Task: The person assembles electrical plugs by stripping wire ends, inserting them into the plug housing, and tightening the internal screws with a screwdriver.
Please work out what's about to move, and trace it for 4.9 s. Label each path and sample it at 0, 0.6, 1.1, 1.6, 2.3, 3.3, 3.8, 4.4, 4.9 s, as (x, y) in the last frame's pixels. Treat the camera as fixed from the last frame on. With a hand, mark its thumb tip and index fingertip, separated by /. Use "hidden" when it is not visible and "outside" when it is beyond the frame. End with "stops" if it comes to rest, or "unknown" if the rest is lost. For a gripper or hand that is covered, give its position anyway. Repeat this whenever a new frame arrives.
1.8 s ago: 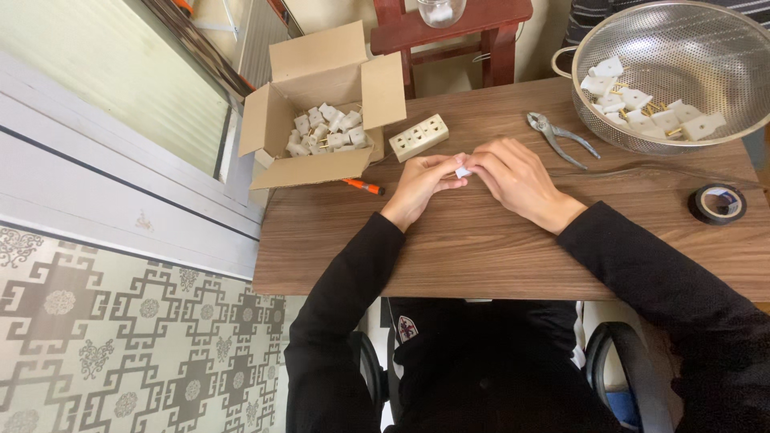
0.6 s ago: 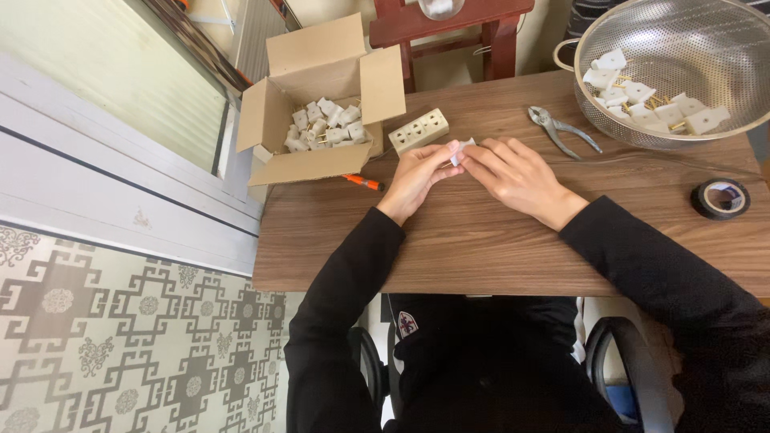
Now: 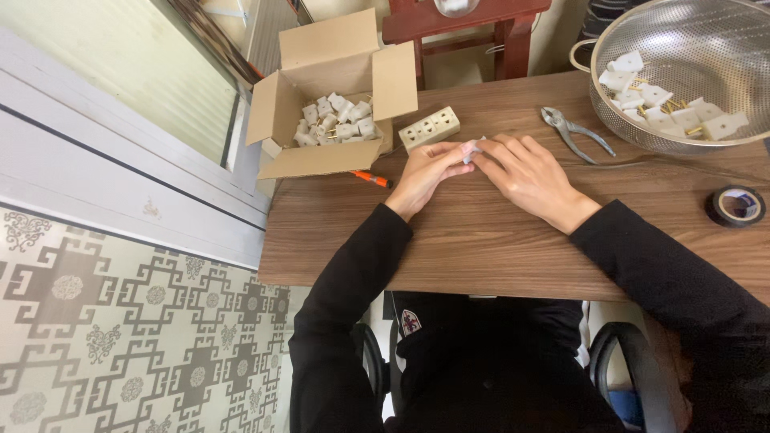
orange screwdriver: (372, 178) (372, 178) (372, 178) (360, 177) (303, 246) (511, 164) (511, 163) (498, 163) (491, 168)
right hand: (485, 163)/(479, 157) (467, 246)/(468, 254) (501, 193)/(505, 188) (373, 216)/(368, 214) (330, 232)/(328, 239) (509, 162)/(504, 157) (508, 162)/(505, 156) (501, 168)/(503, 165) (481, 181)/(506, 174)

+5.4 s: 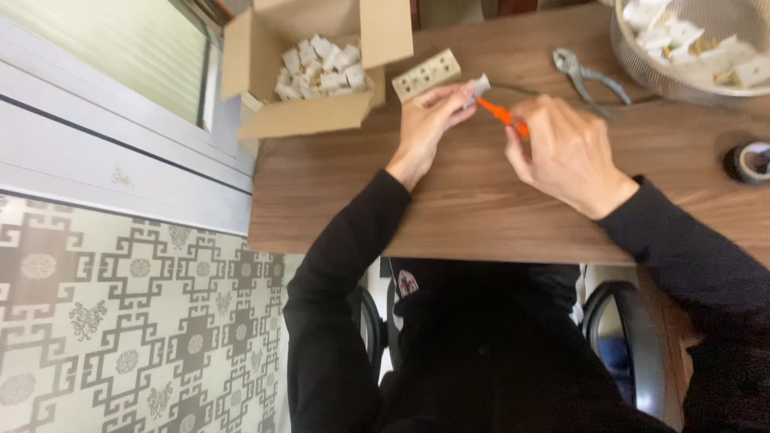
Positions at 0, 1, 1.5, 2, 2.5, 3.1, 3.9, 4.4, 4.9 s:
orange screwdriver: (504, 115) (505, 115) (496, 115) (505, 116) (506, 113) (504, 117) (516, 113) (517, 116) (483, 144)
left hand: (469, 91)/(470, 90) (473, 85)/(467, 81) (468, 81)/(464, 82) (470, 81)/(465, 77) (469, 80)/(463, 73) (466, 83)/(463, 79) (470, 80)/(465, 72) (467, 73)/(463, 65) (470, 91)/(468, 73)
right hand: (515, 121)/(524, 119) (515, 128)/(520, 122) (511, 126)/(514, 127) (514, 129)/(513, 119) (512, 127)/(512, 113) (512, 129)/(507, 116) (518, 119)/(516, 108) (516, 119)/(515, 107) (489, 155)/(487, 139)

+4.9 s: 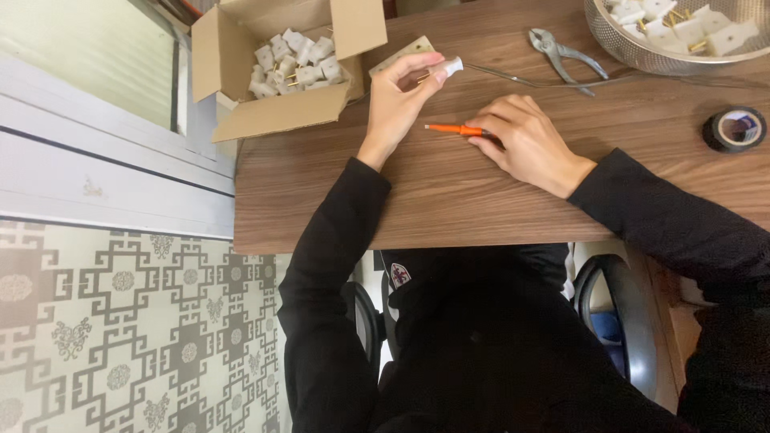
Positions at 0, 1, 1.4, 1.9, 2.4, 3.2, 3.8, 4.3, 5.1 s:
white plug with attached cord: (446, 69) (469, 50) (454, 48) (468, 59) (471, 61) (470, 62) (464, 66) stops
cream power strip: (403, 55) (412, 67) (425, 76) (439, 83) stops
left hand: (446, 76)/(443, 58) (441, 88)/(428, 43) (420, 95)/(407, 40) (436, 98)/(430, 46) (439, 98)/(434, 50) (440, 95)/(436, 57) (438, 109)/(435, 57) (422, 116)/(410, 61) (423, 116)/(409, 76)
right hand: (470, 141)/(467, 125) (483, 55)/(478, 36) (472, 55)/(472, 37) (472, 57)/(477, 50) (476, 56)/(479, 50) (472, 64)/(478, 58) (496, 111)/(509, 113) (500, 81)/(491, 71) (492, 88)/(487, 64)

